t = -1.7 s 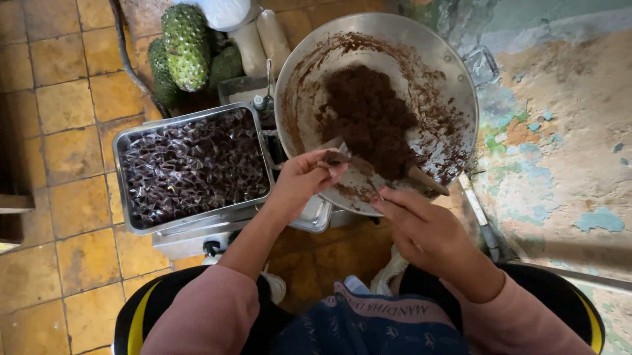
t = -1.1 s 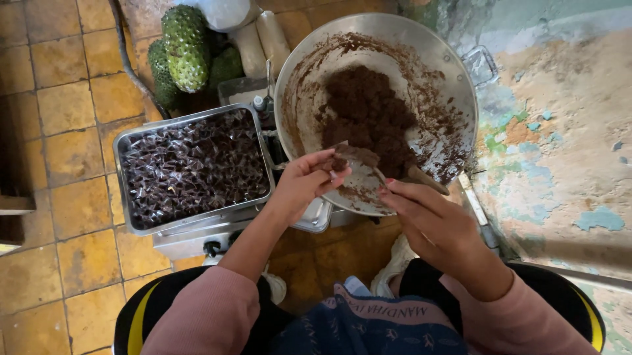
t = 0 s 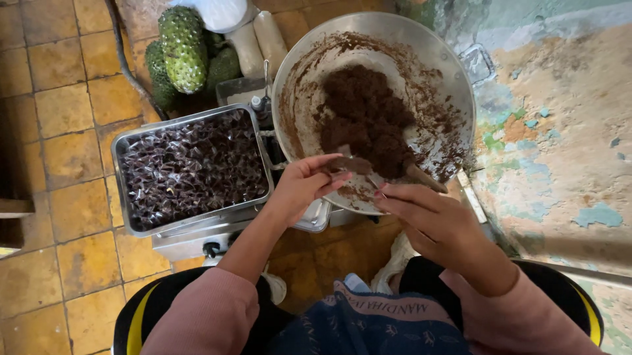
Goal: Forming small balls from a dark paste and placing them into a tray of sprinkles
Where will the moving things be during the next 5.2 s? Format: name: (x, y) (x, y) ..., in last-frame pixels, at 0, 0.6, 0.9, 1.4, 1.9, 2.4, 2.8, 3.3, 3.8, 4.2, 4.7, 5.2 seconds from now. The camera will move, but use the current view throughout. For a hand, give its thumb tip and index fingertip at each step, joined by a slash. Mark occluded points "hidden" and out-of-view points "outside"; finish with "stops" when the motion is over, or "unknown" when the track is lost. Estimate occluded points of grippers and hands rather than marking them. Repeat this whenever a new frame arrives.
metal spoon: (367, 176) (369, 171) (384, 175) (397, 168) hidden hidden hidden hidden hidden hidden hidden hidden
dark paste ball in clear wrapper: (339, 163) (338, 162) (343, 165) (357, 168) (361, 177) (367, 180) (366, 185) (363, 193) (357, 194) (353, 198) (349, 201) (367, 180)
left hand: (333, 175)/(343, 157) (332, 177)/(338, 155) (342, 182)/(346, 157) (355, 179)/(360, 163) (358, 186)/(363, 168) (350, 171)/(367, 169) (355, 180)/(371, 178) (365, 211)/(371, 181) (360, 205)/(360, 156) (355, 210)/(353, 156) (349, 215)/(353, 162) (341, 184)/(346, 174)
right hand: (400, 214)/(382, 204) (374, 202)/(371, 194) (389, 206)/(383, 188) (405, 177)/(402, 173) (398, 195)/(403, 174) (386, 192)/(390, 184) (380, 194)/(385, 186) (376, 194)/(383, 184) (370, 198)/(377, 183) (366, 204)/(364, 186) (363, 208)/(360, 197) (381, 178)/(386, 175)

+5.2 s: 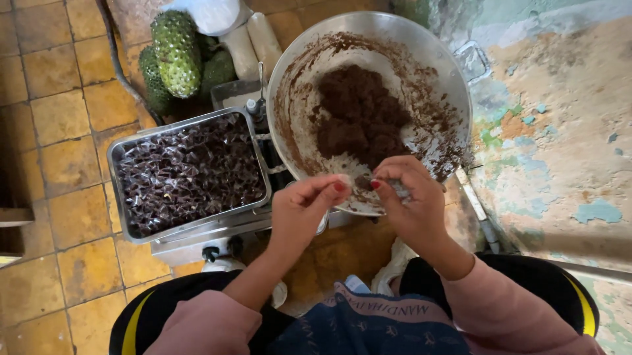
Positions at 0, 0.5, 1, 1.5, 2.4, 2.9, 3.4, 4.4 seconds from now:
left hand: (336, 188)/(341, 177) (339, 194)/(339, 176) (345, 194)/(345, 175) (354, 198)/(353, 183) (357, 199)/(355, 183) (335, 180)/(344, 168) (341, 187)/(347, 178) (348, 194)/(352, 187)
right hand: (377, 182)/(381, 178) (372, 184)/(372, 185) (369, 183)/(365, 184) (372, 184)/(369, 183) (371, 185)/(367, 182) (370, 208)/(370, 174) (374, 192)/(373, 190) (374, 197)/(382, 177)

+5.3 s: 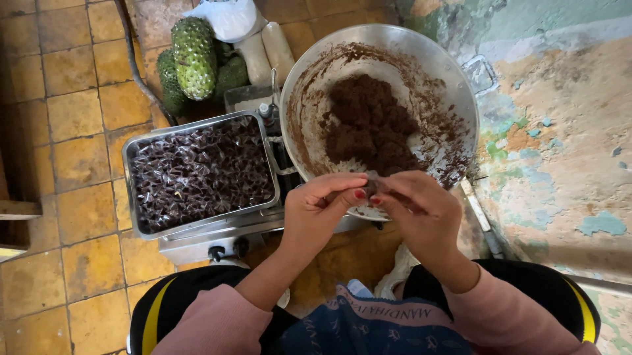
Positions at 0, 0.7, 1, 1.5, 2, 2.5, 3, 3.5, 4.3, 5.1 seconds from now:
dark paste ball in clear wrapper: (371, 186) (370, 187) (368, 191) (373, 193) (370, 187) (359, 194) (331, 191) (310, 203) (265, 189) (250, 153)
left hand: (358, 192)/(362, 180) (358, 192)/(361, 183) (354, 191)/(359, 182) (359, 198)/(365, 189) (355, 194)/(359, 183) (348, 198)/(352, 188) (319, 197)/(319, 180) (297, 208)/(301, 201) (276, 246)/(256, 214) (305, 290)/(297, 272)
right hand: (380, 199)/(383, 181) (381, 196)/(382, 180) (376, 207)/(374, 183) (383, 199)/(378, 189) (380, 208)/(380, 181) (372, 200)/(365, 193) (349, 205)/(347, 186) (317, 210)/(313, 202) (272, 191)/(271, 187) (246, 157)/(247, 145)

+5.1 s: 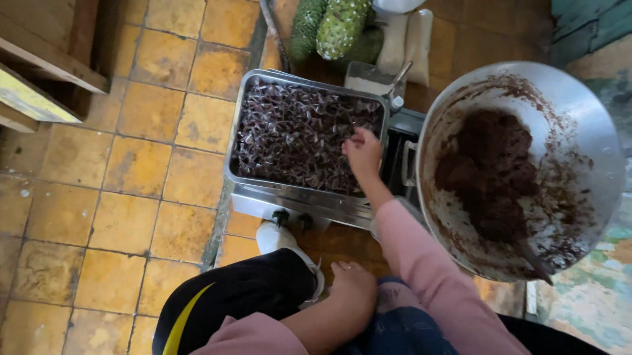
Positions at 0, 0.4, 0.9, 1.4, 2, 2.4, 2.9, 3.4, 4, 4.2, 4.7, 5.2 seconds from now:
clear plastic wrapper: hidden hidden hidden hidden hidden (408, 231) (482, 271) (477, 252) (477, 253) (476, 247) (483, 251) (494, 229)
left hand: (363, 298)/(357, 276) (378, 311)/(377, 302) (396, 329)/(397, 326) outside/(410, 340) (405, 337)/(405, 314) (401, 238)/(395, 222) (481, 265)/(486, 257) (475, 241)/(476, 228) (471, 246)/(471, 241) (466, 236)/(469, 234) (489, 247)/(477, 246) (480, 243)/(458, 248)
right hand: (348, 139)/(354, 128) (385, 246)/(388, 242) (446, 282)/(442, 274) (379, 227)/(386, 219) (386, 220)/(383, 218) (425, 233)/(416, 232) (485, 279)/(455, 275) (495, 254)/(468, 244) (496, 246)/(471, 254) (498, 251)/(485, 241) (489, 241)/(482, 257) (512, 236)/(493, 245)

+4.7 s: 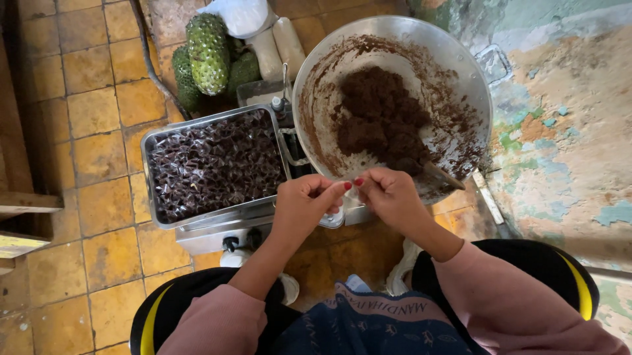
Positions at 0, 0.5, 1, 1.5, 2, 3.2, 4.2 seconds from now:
metal spoon: (418, 171) hidden hidden hidden hidden (412, 165) (398, 170)
clear plastic wrapper: (353, 191) (358, 169) (372, 179) (372, 183) (369, 183) (384, 164) (357, 177)
left hand: (344, 185)/(343, 189) (340, 185)/(333, 198) (322, 200)/(323, 201) (317, 208)/(319, 201) (355, 207)/(356, 183) (378, 165)/(372, 168) (348, 170)/(352, 166)
right hand: (359, 181)/(362, 196) (372, 167)/(366, 182) (380, 167)/(373, 164) (380, 178)/(372, 173) (382, 172)/(378, 172) (414, 174)/(412, 166) (408, 170)/(403, 168)

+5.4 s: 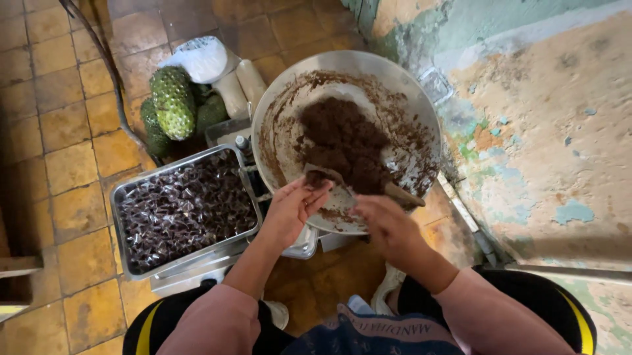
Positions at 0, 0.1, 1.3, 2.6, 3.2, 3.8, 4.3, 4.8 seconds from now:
metal spoon: (347, 189) (347, 188) (348, 192) (361, 184) (363, 191) (348, 199) (374, 191) (377, 186)
clear plastic wrapper: (316, 176) (317, 175) (321, 174) (326, 169) (322, 166) (321, 168) (322, 174) (331, 173)
small scoop of dark paste: (315, 178) (316, 177) (321, 178) (326, 172) (321, 174) (316, 178) (327, 185) (330, 178)
left hand: (310, 189)/(321, 176) (311, 187)/(322, 177) (311, 189)/(321, 169) (318, 181)/(331, 175) (316, 178)/(323, 164) stops
right hand: (367, 216)/(356, 208) (364, 221)/(355, 211) (371, 235)/(356, 221) (386, 223)/(375, 211) (386, 228)/(377, 216) (375, 243)/(363, 229) (411, 195)/(394, 189) (420, 178)/(408, 181)

